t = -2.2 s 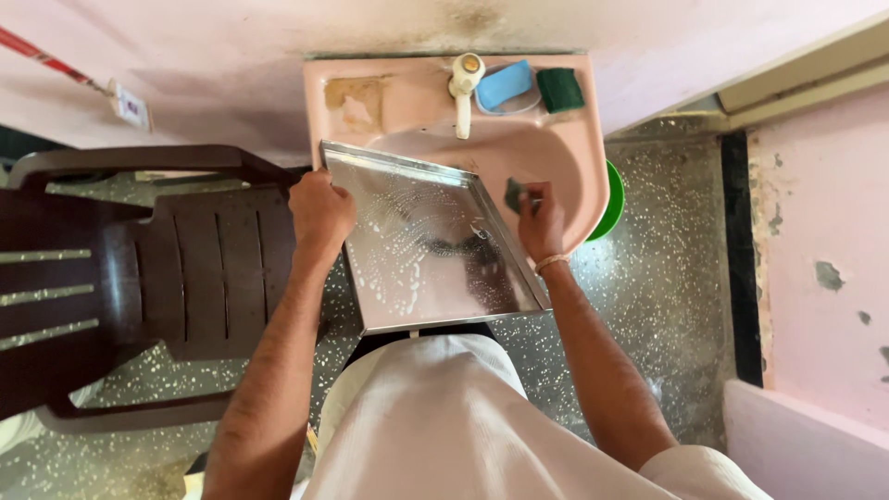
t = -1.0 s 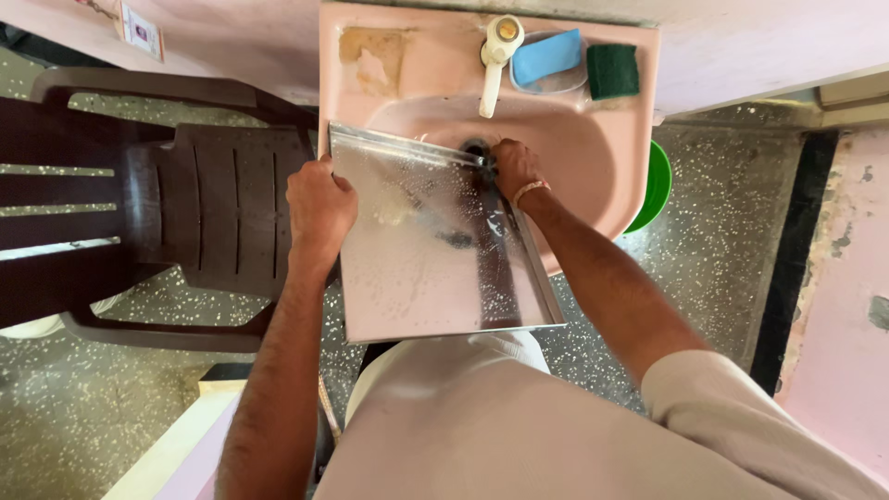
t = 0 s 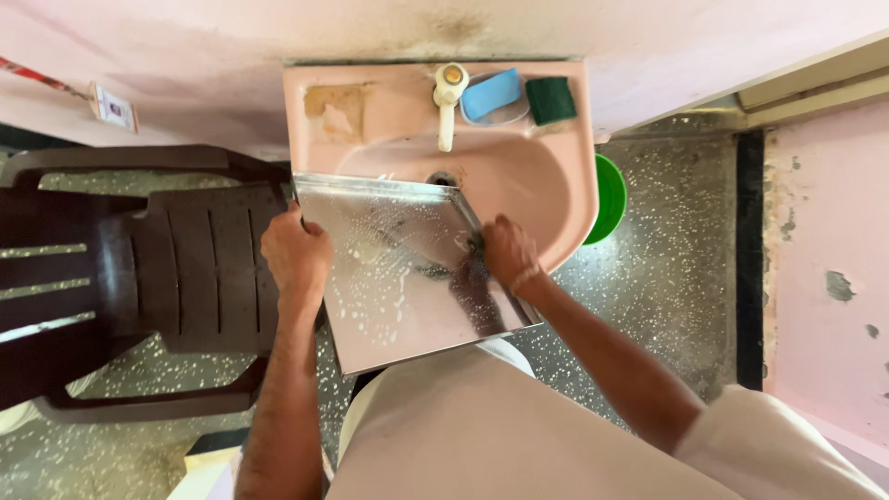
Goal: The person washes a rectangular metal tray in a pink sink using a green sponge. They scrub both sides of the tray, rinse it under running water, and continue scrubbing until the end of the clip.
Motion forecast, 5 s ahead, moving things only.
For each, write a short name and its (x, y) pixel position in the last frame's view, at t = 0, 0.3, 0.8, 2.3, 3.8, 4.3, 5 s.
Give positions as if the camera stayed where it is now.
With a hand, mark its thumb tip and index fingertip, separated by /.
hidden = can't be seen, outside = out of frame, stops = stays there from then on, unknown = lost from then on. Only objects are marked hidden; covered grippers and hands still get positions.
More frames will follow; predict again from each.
rectangular steel tray: (404, 264) (411, 264) (407, 261) (401, 262) (408, 253) (431, 241) (476, 229)
small worn green scrub pad: (478, 243) (472, 241) (494, 254) (507, 271) (494, 242) (483, 304) (492, 217)
left hand: (311, 225)/(305, 201) (313, 230)/(302, 200) (311, 230)/(292, 199) (310, 237)/(284, 194) (307, 228)/(289, 199) (341, 174)/(336, 177) (476, 168)/(461, 192)
right hand: (485, 233)/(486, 238) (491, 253)/(484, 242) (503, 262)/(496, 253) (514, 264)/(513, 264) (499, 224)/(497, 225) (475, 318)/(465, 295) (483, 229)/(482, 209)

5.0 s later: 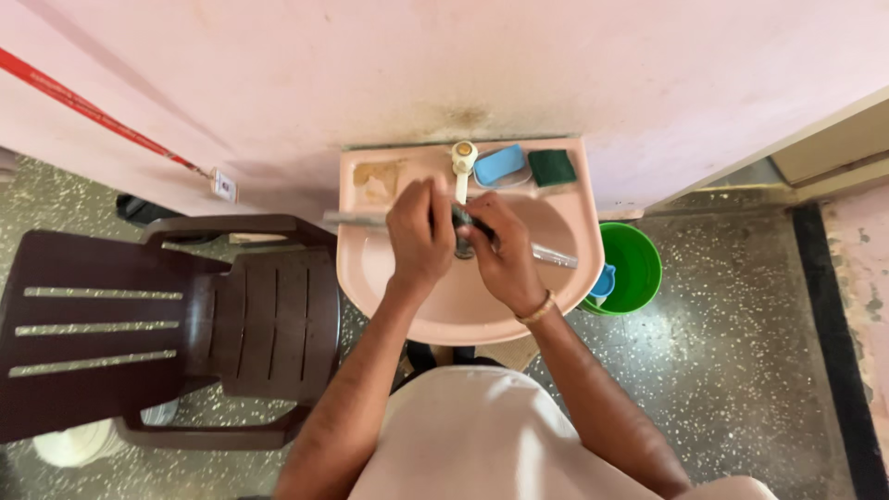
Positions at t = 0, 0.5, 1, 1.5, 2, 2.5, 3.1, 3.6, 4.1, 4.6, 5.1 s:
rectangular steel tray: (453, 229) (459, 215) (449, 207) (441, 204) (426, 196) (436, 194) (437, 197) (435, 193) (439, 193) (452, 191) (460, 196)
small worn green scrub pad: (468, 222) (473, 208) (470, 201) (452, 199) (433, 188) (448, 193) (502, 192) (498, 188) (464, 189) (502, 187) (539, 196)
left hand: (443, 178)/(440, 201) (432, 123)/(432, 175) (433, 111)/(426, 159) (430, 116)/(424, 163) (414, 122)/(418, 170) (428, 114)/(420, 163) (416, 115)/(401, 166) (419, 108)/(400, 158) (414, 109)/(403, 159) (433, 106)/(415, 161) (441, 114)/(419, 164)
right hand: (462, 232)/(458, 215) (473, 214)/(472, 211) (470, 201)/(476, 206) (461, 202)/(464, 206) (452, 206)/(452, 209) (463, 201)/(463, 202) (500, 184)/(500, 187) (506, 189)/(502, 189) (481, 191)/(474, 189) (511, 182)/(507, 180) (547, 196)/(545, 193)

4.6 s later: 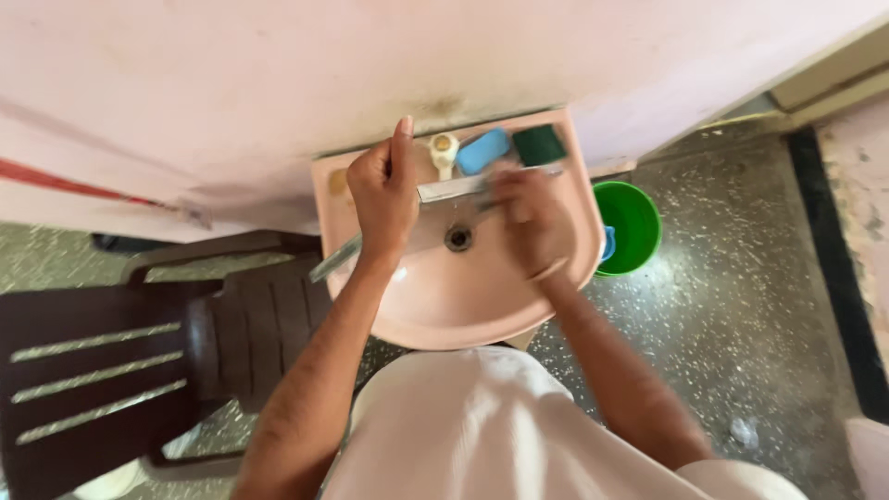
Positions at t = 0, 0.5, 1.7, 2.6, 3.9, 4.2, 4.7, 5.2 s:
rectangular steel tray: (440, 207) (449, 209) (416, 213) (463, 215) (429, 224) (444, 217) (423, 232) (427, 227)
small worn green scrub pad: (492, 190) (530, 191) (446, 204) (576, 193) (456, 200) (352, 207) (425, 213) (459, 205)
left hand: (408, 120)/(397, 180) (417, 126)/(401, 180) (382, 170)/(385, 198) (394, 209)/(367, 221) (405, 225)/(389, 208) (391, 231)/(393, 212) (402, 233)/(394, 215) (403, 234)/(392, 212)
right hand: (499, 183)/(496, 183) (539, 190)/(536, 187) (449, 210)/(431, 181) (586, 187)/(599, 159) (452, 190)/(439, 184) (379, 226)/(365, 222) (436, 210)/(424, 212) (465, 200)/(458, 198)

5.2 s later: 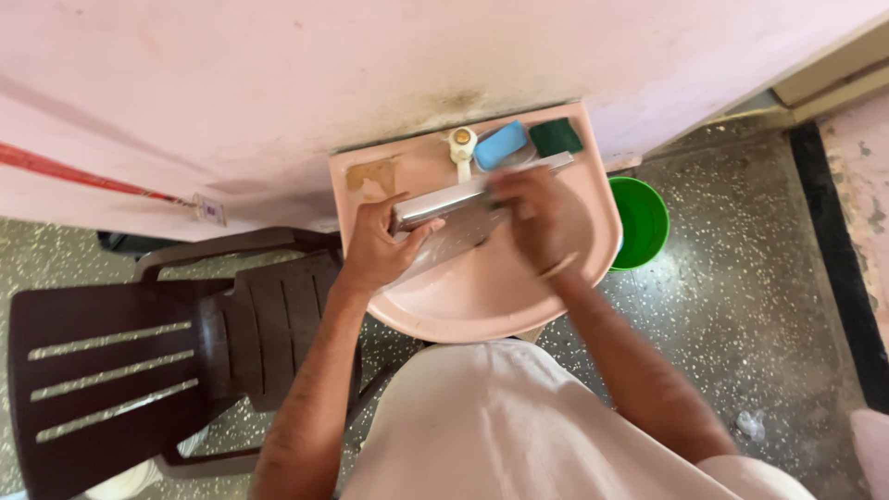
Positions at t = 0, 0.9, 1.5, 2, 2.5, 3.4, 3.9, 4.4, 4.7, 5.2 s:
rectangular steel tray: (461, 219) (466, 223) (467, 217) (468, 215) (468, 210) (456, 219) (461, 207) (454, 217) (469, 203) (471, 206)
small worn green scrub pad: (496, 196) (519, 191) (546, 168) (548, 169) (505, 184) (512, 184) (409, 214) (537, 165) (402, 214) (394, 210)
right hand: (501, 191)/(496, 189) (530, 190)/(519, 184) (545, 169)/(543, 168) (550, 169)/(548, 172) (521, 181)/(523, 187) (517, 176)/(513, 179) (437, 215)/(431, 217) (550, 162)/(549, 164) (435, 220)/(430, 219) (415, 222)/(405, 208)

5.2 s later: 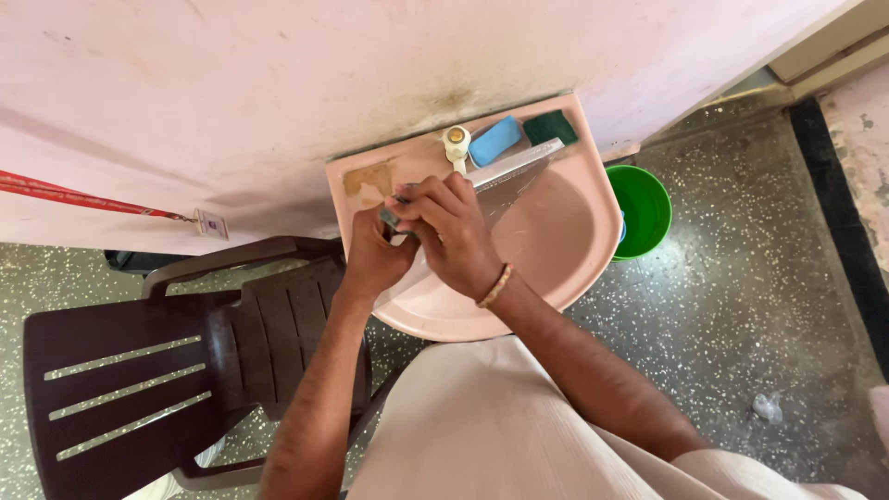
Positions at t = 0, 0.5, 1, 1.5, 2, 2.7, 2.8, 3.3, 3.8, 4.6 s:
rectangular steel tray: (469, 206) (467, 207) (472, 208) (468, 208) (470, 206) (467, 213) (465, 219) (462, 220) (455, 212) (488, 219)
small worn green scrub pad: (393, 214) (407, 216) (409, 225) (410, 217) (407, 219) (523, 166) (529, 162) (516, 181) (452, 200) (586, 165)
left hand: (426, 230)/(428, 216) (424, 232)/(428, 220) (426, 232)/(431, 218) (432, 228)/(434, 215) (433, 228)/(430, 217) (434, 227)/(434, 220) (436, 229)/(436, 224) (438, 240)/(424, 216) (400, 281)/(389, 277) (456, 225)/(440, 232)
right hand: (415, 225)/(403, 212) (428, 232)/(398, 211) (423, 225)/(413, 210) (434, 221)/(423, 209) (436, 223)/(421, 211) (528, 169)/(521, 163) (537, 162)/(531, 151) (522, 175)/(509, 166) (455, 203)/(440, 183) (592, 163)/(585, 147)

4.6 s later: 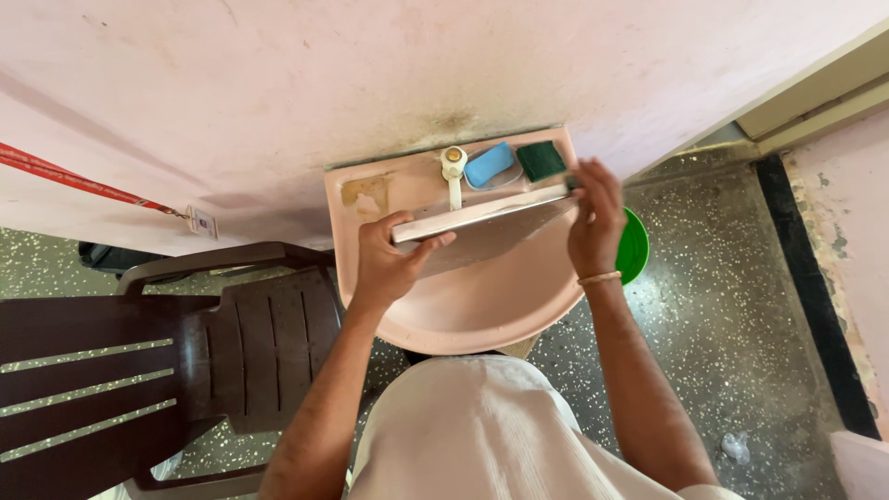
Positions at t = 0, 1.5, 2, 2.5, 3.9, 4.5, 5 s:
small worn green scrub pad: (574, 185) hidden hidden (396, 227) hidden (537, 201) (413, 234)
left hand: (448, 234)/(432, 241) (432, 251)/(429, 242) (433, 241)/(427, 229) (436, 248)/(424, 244) (439, 256)/(428, 249) (445, 254)/(432, 248) (411, 258)/(400, 253)
right hand: (579, 183)/(573, 167) (482, 210)/(479, 203) (504, 192)/(499, 193) (391, 244)/(403, 219) (472, 239)/(474, 225) (546, 202)/(537, 199) (412, 249)/(416, 220)

